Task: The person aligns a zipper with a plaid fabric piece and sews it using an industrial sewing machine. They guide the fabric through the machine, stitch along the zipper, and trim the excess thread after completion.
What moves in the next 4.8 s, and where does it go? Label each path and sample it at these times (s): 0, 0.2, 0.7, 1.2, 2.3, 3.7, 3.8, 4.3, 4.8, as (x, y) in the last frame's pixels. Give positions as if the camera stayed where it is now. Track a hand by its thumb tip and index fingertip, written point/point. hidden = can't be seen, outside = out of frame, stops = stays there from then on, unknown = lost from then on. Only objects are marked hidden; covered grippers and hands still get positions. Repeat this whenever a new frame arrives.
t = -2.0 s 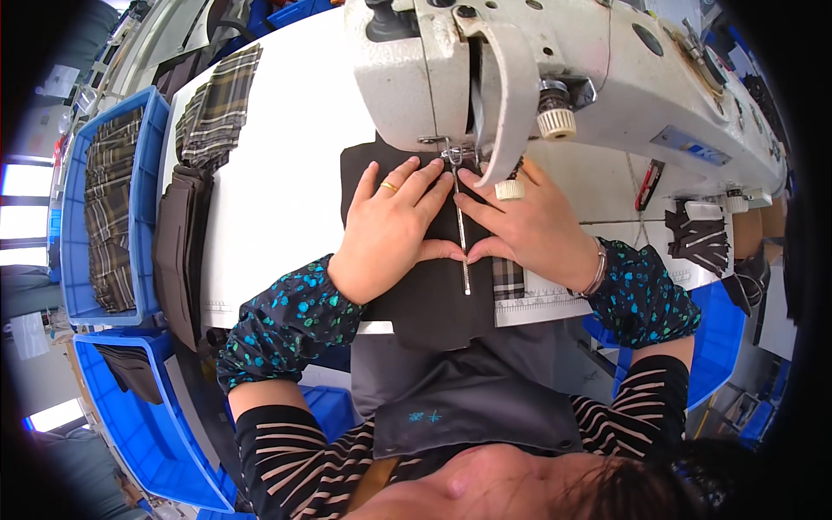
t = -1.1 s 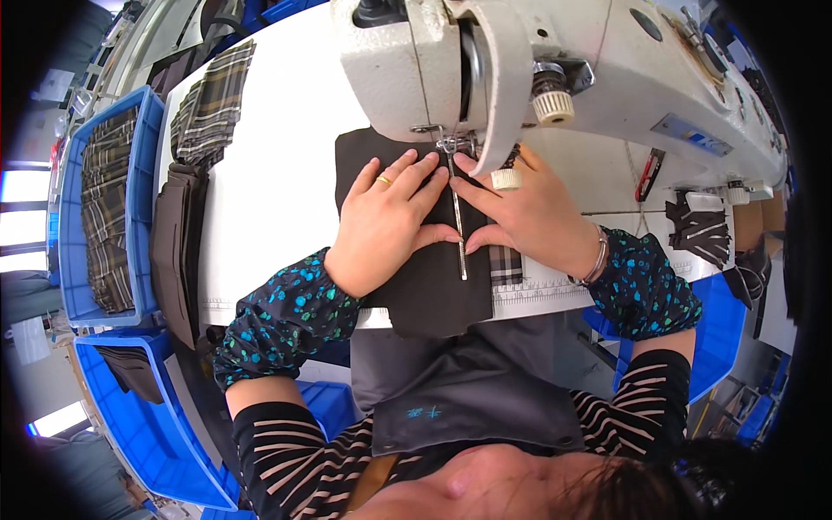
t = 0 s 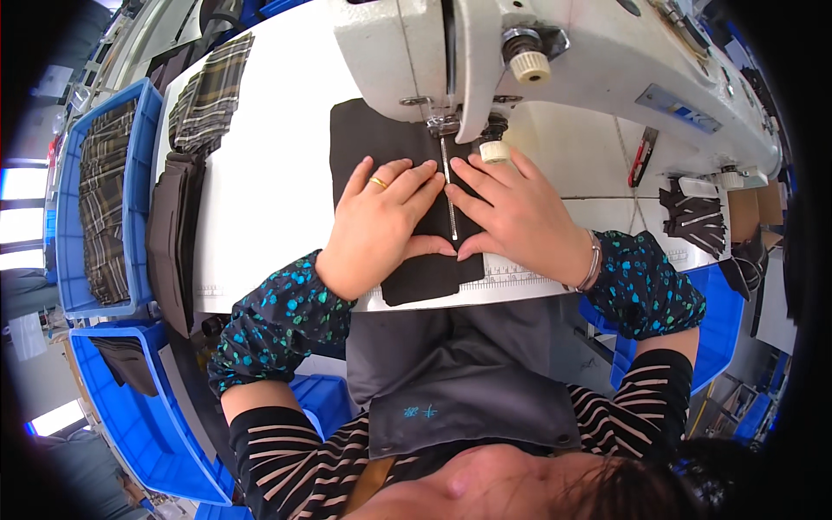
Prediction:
dark fabric panel with zipper and plaid lining: (429, 212) (431, 196) (430, 187) (426, 177) (407, 157) (402, 150) (401, 144) (384, 137) (376, 134)
left hand: (442, 248)/(437, 175) (437, 227)/(434, 157) (441, 221)/(432, 152) (436, 215)/(436, 162) (433, 229)/(442, 188) (453, 228)/(445, 191) (451, 217)/(444, 182) (436, 188)/(440, 159) (434, 182)/(438, 154)
right hand: (466, 252)/(454, 187) (463, 235)/(455, 174) (462, 230)/(471, 186) (466, 234)/(459, 193) (480, 194)/(470, 183) (481, 213)/(461, 186) (484, 201)/(459, 177) (482, 183)/(470, 173) (479, 177)/(473, 168)

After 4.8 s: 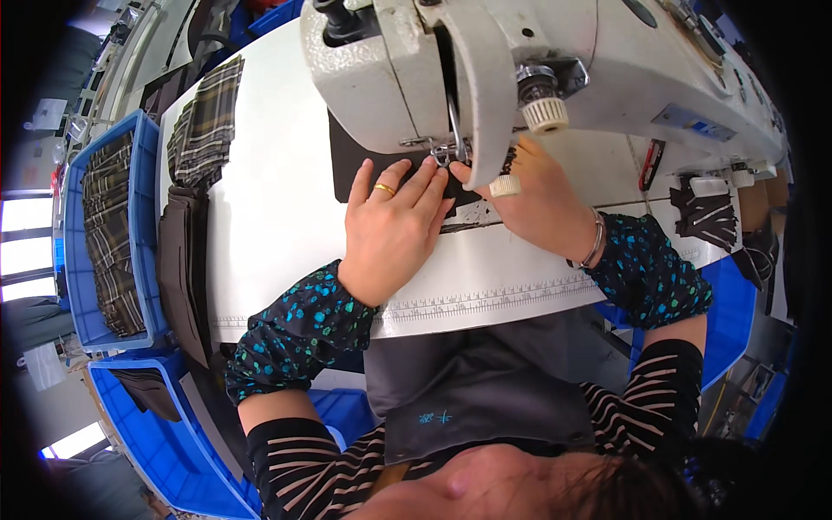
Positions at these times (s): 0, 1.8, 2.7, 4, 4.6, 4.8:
dark fabric panel with zipper and plaid lining: (377, 155) (386, 122) (385, 118) (510, 155) (513, 153) (518, 153)
left hand: (440, 200)/(442, 171) (453, 195)/(449, 167) (449, 193)/(447, 164) (467, 230)/(451, 194) (479, 180)/(472, 148) (461, 175)/(476, 142)

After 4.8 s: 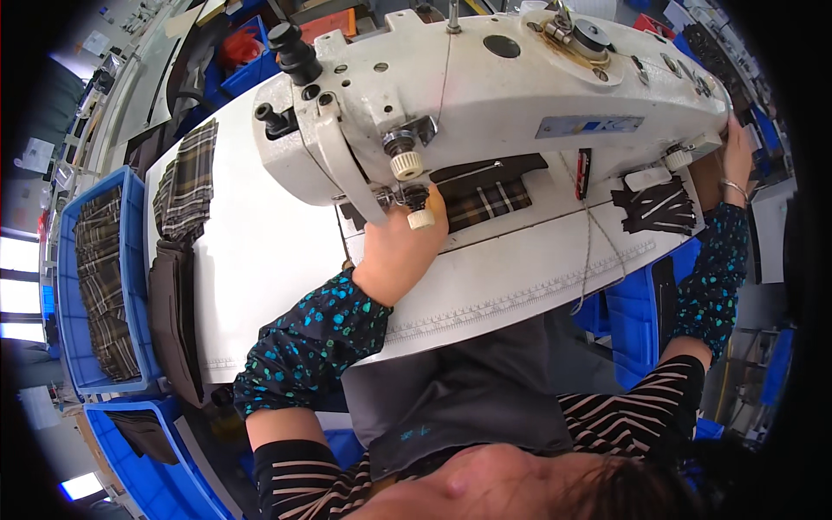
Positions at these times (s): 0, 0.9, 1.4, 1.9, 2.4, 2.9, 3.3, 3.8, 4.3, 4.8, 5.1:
dark fabric panel with zipper and plaid lining: (462, 188) (483, 179) (459, 189) (438, 193) (429, 205) (433, 197) (432, 193) (427, 198) stops
sewing machine handwheel: (724, 123) (723, 107) (723, 107) (723, 107) (723, 107) (723, 107) (747, 100) (744, 107) (740, 107) (737, 106) (745, 110)
left hand: (413, 216)/(423, 184) (427, 217)/(443, 193) (422, 228)/(431, 197) (375, 234)/(385, 216) (383, 247)/(386, 217) (396, 242)/(397, 210) stops
right hand: (733, 120)/(731, 116) (456, 209)/(452, 203) (538, 249)/(552, 239) (455, 204)/(453, 198) (457, 236)/(458, 204) (579, 193)/(576, 164) (745, 91)/(740, 92) (739, 127)/(734, 116) (734, 126)/(730, 115) (739, 120)/(734, 114) (740, 130)/(741, 120)

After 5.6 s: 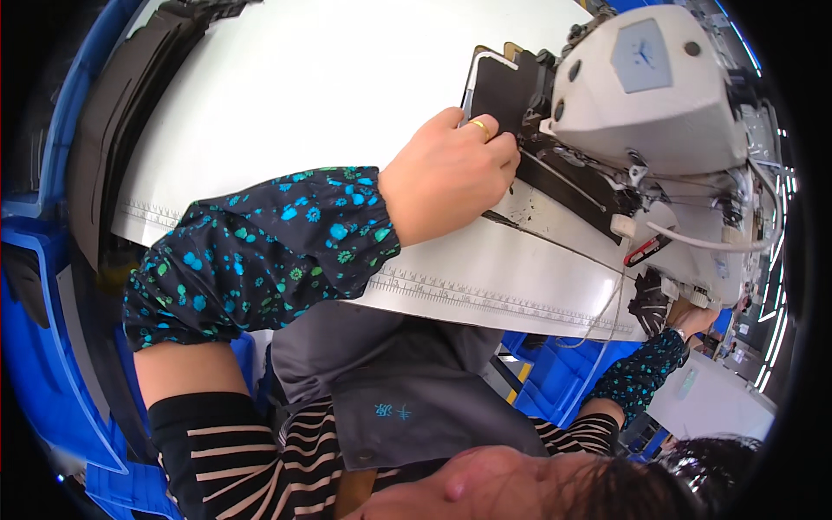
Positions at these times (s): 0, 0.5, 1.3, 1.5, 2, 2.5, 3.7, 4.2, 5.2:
dark fabric panel with zipper and plaid lining: (543, 166) (548, 169) (545, 163) (545, 163) (545, 160) (543, 159) (505, 255) (504, 258) (510, 239)
left hand: (482, 178)/(502, 154) (480, 171)/(500, 151) (477, 174)/(494, 149) (480, 176)/(494, 149) (478, 167)/(497, 145) (481, 169)/(490, 146) (461, 211)/(487, 164) (463, 216)/(485, 163) (463, 202)/(484, 151)
right hand: (715, 296)/(716, 287) (730, 300)/(727, 289) (517, 190)/(524, 173) (517, 187)/(525, 172) (521, 184)/(527, 168) (515, 185)/(522, 160) (482, 231)/(509, 186) (482, 239)/(510, 184) (477, 259)/(518, 200)

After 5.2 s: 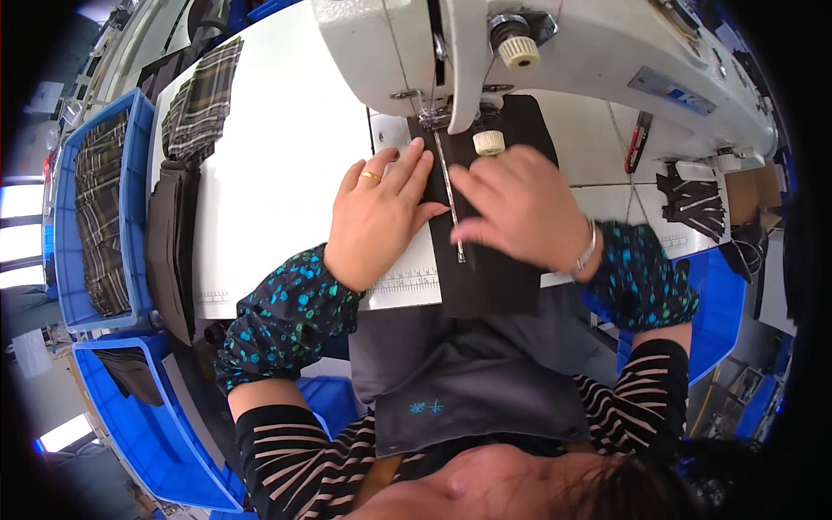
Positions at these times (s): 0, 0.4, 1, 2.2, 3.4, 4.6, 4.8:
dark fabric panel with zipper and plaid lining: (484, 214) (496, 190) (491, 186) (505, 189) (490, 196) (470, 178) (473, 167)
left hand: (432, 204)/(424, 155) (424, 269)/(428, 246) (442, 284)/(455, 263) (456, 292)/(453, 285) (439, 261)/(443, 197) (437, 201)/(431, 144) (436, 218)/(435, 163)
right hand: (459, 245)/(466, 179) (492, 278)/(472, 238) (490, 277)/(469, 240) (554, 282)/(557, 276) (464, 278)/(459, 202) (456, 219)/(453, 156) (457, 232)/(455, 170)

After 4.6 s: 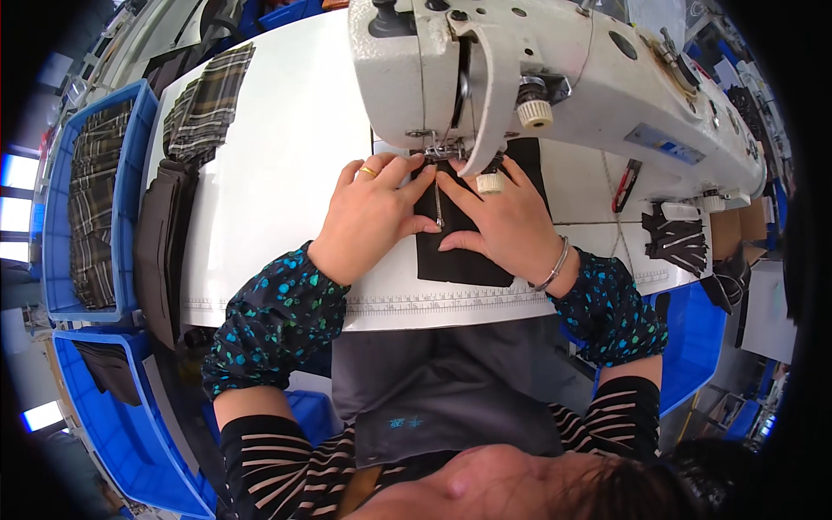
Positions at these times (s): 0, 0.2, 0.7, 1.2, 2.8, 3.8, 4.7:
dark fabric panel with zipper and plaid lining: (462, 208) (465, 197) (462, 189) (456, 183) (446, 182) (481, 181) (472, 179)
left hand: (429, 228)/(427, 173) (426, 244)/(429, 191) (429, 234)/(430, 188) (431, 213)/(427, 179) (435, 207)/(427, 179) (441, 204)/(434, 182) (434, 203)/(433, 170)
right hand: (446, 246)/(447, 185) (445, 259)/(448, 199) (450, 244)/(448, 197) (454, 223)/(444, 173) (453, 205)/(445, 167) unknown

